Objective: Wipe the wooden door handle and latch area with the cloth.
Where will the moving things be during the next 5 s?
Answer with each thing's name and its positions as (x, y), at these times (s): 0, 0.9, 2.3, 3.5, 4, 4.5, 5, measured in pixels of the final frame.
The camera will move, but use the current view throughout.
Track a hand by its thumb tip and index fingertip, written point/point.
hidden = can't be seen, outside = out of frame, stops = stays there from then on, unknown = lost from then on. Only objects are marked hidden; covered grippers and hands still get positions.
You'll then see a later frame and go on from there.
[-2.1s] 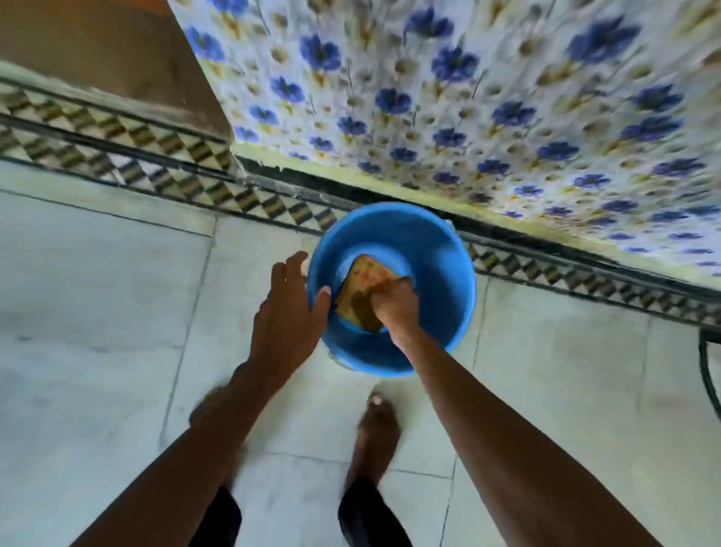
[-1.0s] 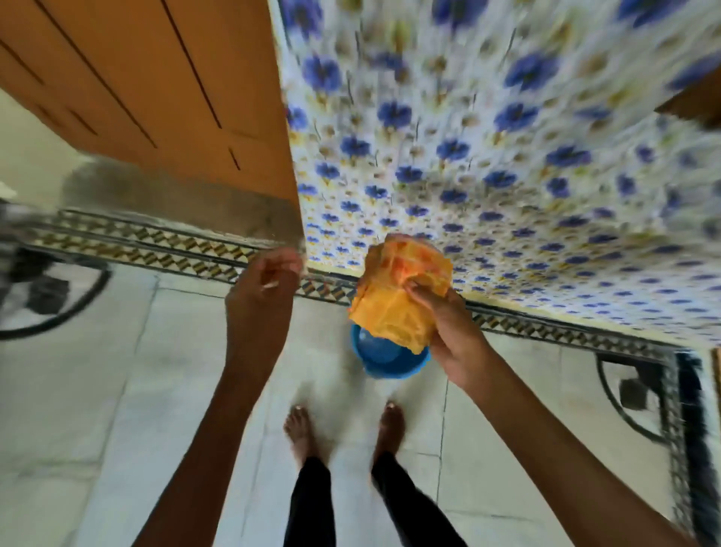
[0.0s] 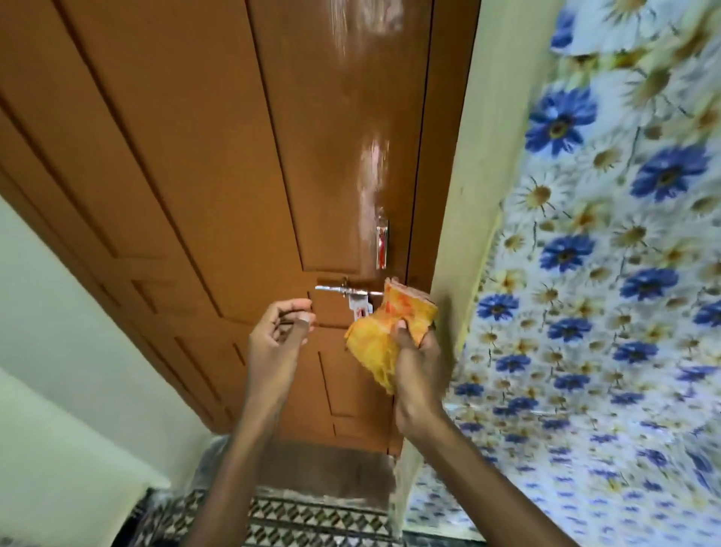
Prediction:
yellow-orange cloth: (386, 330) (374, 224) (382, 251) (377, 287) (374, 289) (396, 262) (381, 266)
left hand: (305, 313)/(311, 303) (349, 200)/(338, 163) stops
right hand: (396, 320)/(393, 313) (367, 231)/(382, 215) (367, 259)/(395, 239) (381, 278)/(387, 274) (378, 281)/(386, 279) (391, 255)/(403, 239) (371, 253)/(371, 247)

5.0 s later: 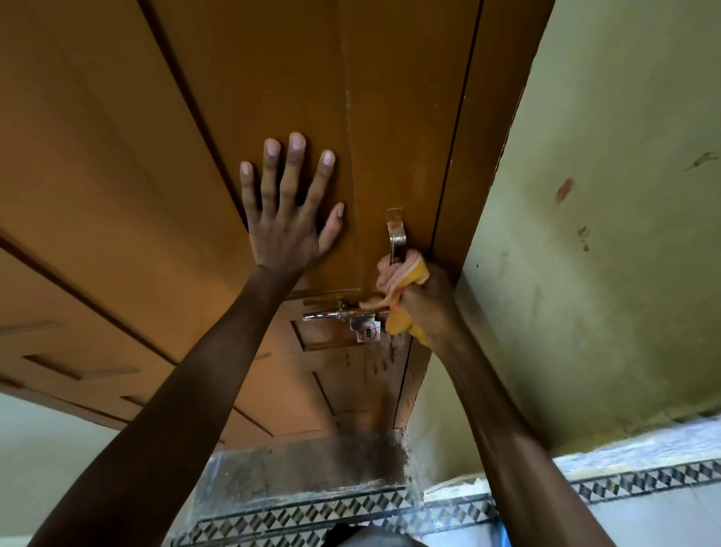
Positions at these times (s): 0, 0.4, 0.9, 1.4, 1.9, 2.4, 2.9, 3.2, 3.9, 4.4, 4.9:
yellow-orange cloth: (401, 290) (398, 290) (409, 286) (414, 293) (383, 254) (399, 255) (389, 252) (385, 297) (414, 271) stops
right hand: (384, 273)/(381, 263) (392, 276)/(390, 258) (407, 295)/(420, 263) (423, 280)/(424, 264) (383, 280)/(387, 236) (387, 298)/(385, 263) (380, 290)/(386, 240) (376, 330)/(376, 294) (427, 240)/(406, 233) (447, 242)/(415, 233) (440, 240)/(415, 230)

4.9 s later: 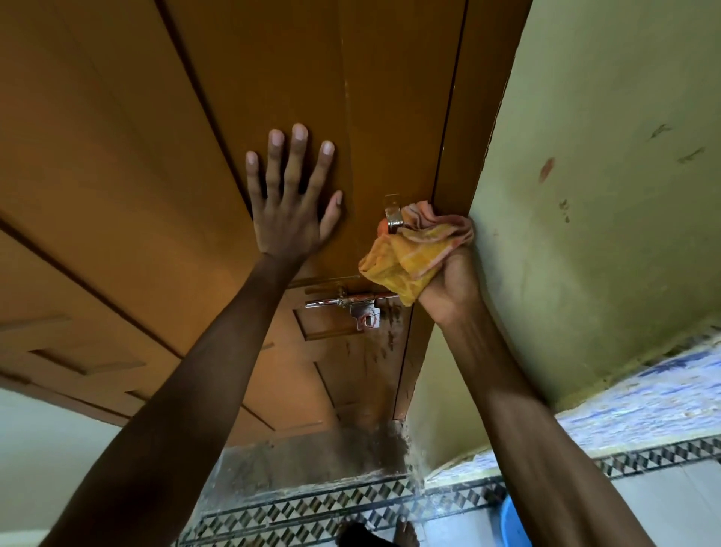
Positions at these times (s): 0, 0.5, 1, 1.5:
yellow-orange cloth: (413, 253) (410, 301) (372, 303) (356, 305)
left hand: (334, 186)/(313, 140) (328, 190)/(314, 143) (315, 202)/(310, 154) (314, 200)/(308, 153)
right hand: (435, 224)/(412, 215) (403, 307)/(417, 278) (362, 311)/(382, 290) (350, 315)/(372, 281)

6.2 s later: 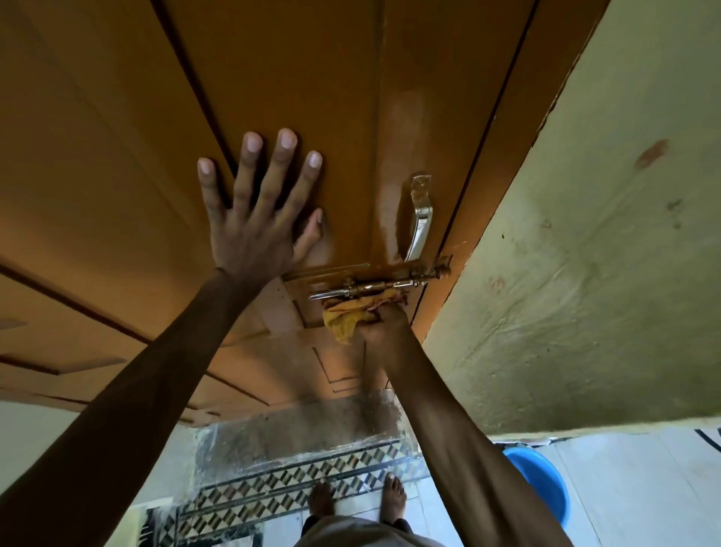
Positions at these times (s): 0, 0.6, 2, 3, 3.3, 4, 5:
yellow-orange cloth: (354, 311) (354, 320) (396, 359) (394, 369) (387, 364) (404, 322) (358, 325)
metal door bolt latch with hasp: (371, 289) (371, 287) (380, 300) (374, 298) (372, 296) (374, 300) (378, 284)
left hand: (318, 205)/(304, 151) (313, 200)/(299, 145) (313, 330)/(328, 302) (312, 329)/(328, 296) (311, 324)/(326, 295) (311, 326)/(325, 297) (319, 248)/(322, 201)
right hand: (365, 304)/(354, 298) (383, 302)/(366, 303) (415, 318)/(395, 320) (386, 336)/(377, 335) (374, 333)/(373, 332) (385, 294)/(387, 300) (367, 301)/(379, 282)

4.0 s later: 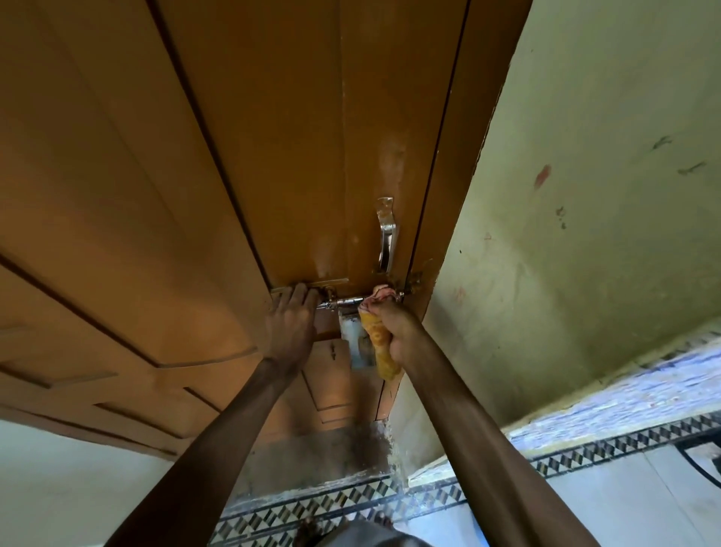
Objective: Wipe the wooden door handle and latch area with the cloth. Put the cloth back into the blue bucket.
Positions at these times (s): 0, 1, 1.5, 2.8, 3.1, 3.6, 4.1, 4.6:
yellow-orange cloth: (379, 330) (336, 333) (399, 273) outside outside outside (565, 546) (501, 526)
metal door bolt latch with hasp: (354, 314) (357, 298) (351, 310) (351, 310) (351, 310) hidden hidden hidden
left hand: (294, 337)/(308, 309) (301, 260)/(303, 219) (301, 256)/(303, 213) outside/(442, 536) outside outside outside (492, 544)/(485, 538)
right hand: (362, 305)/(363, 310) (345, 311)/(357, 295) (402, 259)/(417, 243) outside outside outside outside/(558, 528) (503, 525)/(499, 515)

